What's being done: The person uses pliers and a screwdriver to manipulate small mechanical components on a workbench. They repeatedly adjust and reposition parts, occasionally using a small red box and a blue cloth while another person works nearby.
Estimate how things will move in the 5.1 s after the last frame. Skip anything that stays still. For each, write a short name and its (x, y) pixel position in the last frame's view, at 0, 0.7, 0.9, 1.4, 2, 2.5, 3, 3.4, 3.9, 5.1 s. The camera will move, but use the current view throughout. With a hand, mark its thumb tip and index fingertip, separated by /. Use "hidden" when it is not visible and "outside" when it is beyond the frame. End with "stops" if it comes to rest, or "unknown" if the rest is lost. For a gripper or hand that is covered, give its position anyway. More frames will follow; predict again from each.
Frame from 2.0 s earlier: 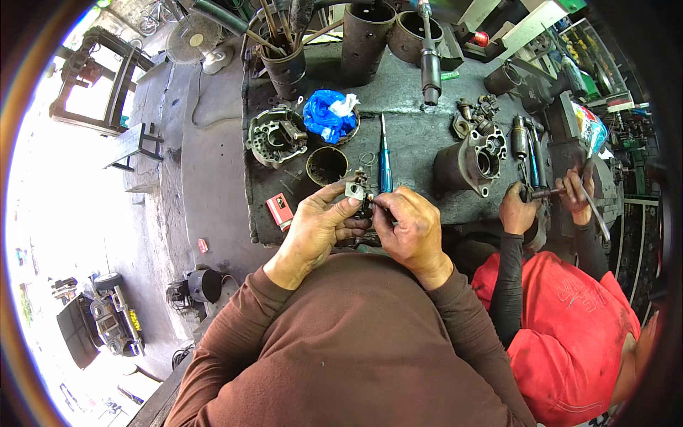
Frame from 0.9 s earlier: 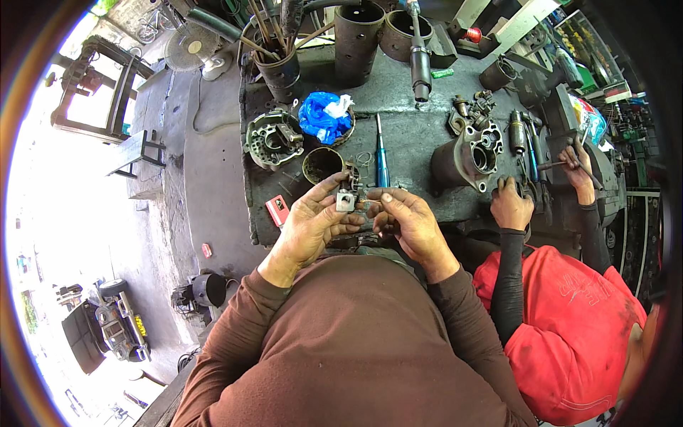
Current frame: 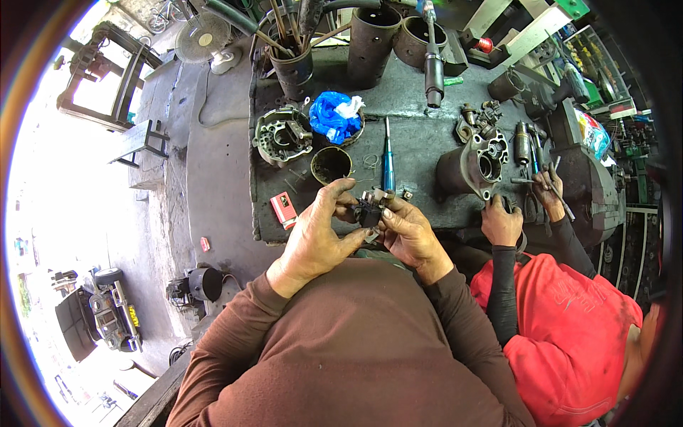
small black assembly with metal tab: (368, 209) (360, 206) (358, 206) (344, 209) (317, 213) (266, 211) (270, 212) (274, 214) (276, 221) (297, 213)
left hand: (366, 234)/(350, 180) (345, 199)/(343, 185) (335, 196)/(347, 195) (324, 198)/(339, 204) (315, 235)/(308, 211) (274, 229)/(271, 207) (280, 228)/(276, 204) (286, 228)/(280, 200) (289, 235)/(284, 206) (299, 229)/(291, 205)
right hand: (385, 210)/(368, 194) (382, 202)/(374, 199) (379, 208)/(376, 185) (362, 216)/(359, 197) (344, 223)/(341, 201) (368, 184)/(355, 168) (366, 194)/(352, 174) (317, 253)/(306, 215) (322, 252)/(297, 220) (362, 225)/(354, 192)

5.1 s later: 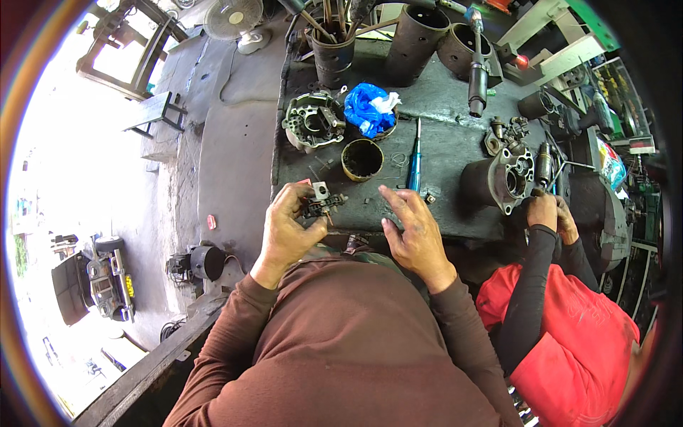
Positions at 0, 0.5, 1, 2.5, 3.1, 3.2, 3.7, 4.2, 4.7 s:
small black assembly with metal tab: (322, 202) (297, 191) (298, 168) stops
thin silver wire: (398, 160) (398, 160) (398, 160) (398, 160) (387, 183) (385, 187) (342, 204) (369, 207) (384, 204)
left hand: (319, 218)/(314, 193) (301, 205)/(295, 185) (302, 185)/(301, 164) (271, 202)/(268, 180) (256, 226)/(256, 212) (265, 233)/(269, 211) (327, 207)/(330, 199) (295, 177)/(305, 174) (350, 226)/(322, 237)
right hand: (385, 223)/(382, 188) (375, 216)/(390, 187) (381, 249)/(397, 230) (408, 238)/(408, 229) (408, 175)/(410, 169) (390, 201)/(387, 195) (359, 219)/(341, 207) (361, 207)/(349, 219) (395, 224)/(387, 208)

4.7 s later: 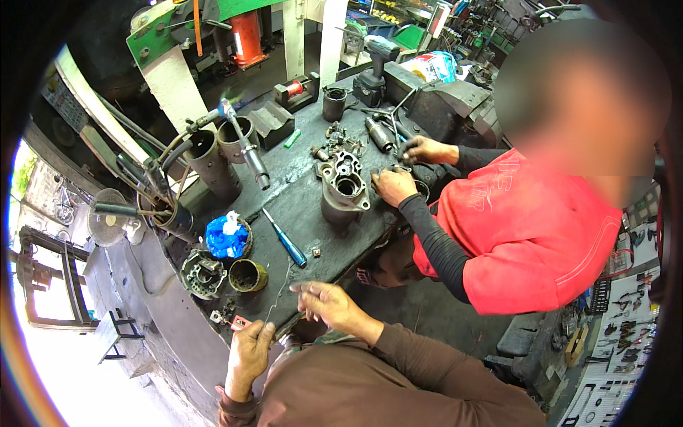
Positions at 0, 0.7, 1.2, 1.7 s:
thin silver wire: (280, 290) (384, 323) hidden hidden
left hand: (271, 323)/(265, 342) (358, 355)/(350, 357) (435, 343)/(415, 345) (516, 308)/(505, 312)
right hand: (298, 295)/(290, 288) (356, 343)/(339, 339) (446, 327)/(427, 324) (507, 350)/(498, 344)

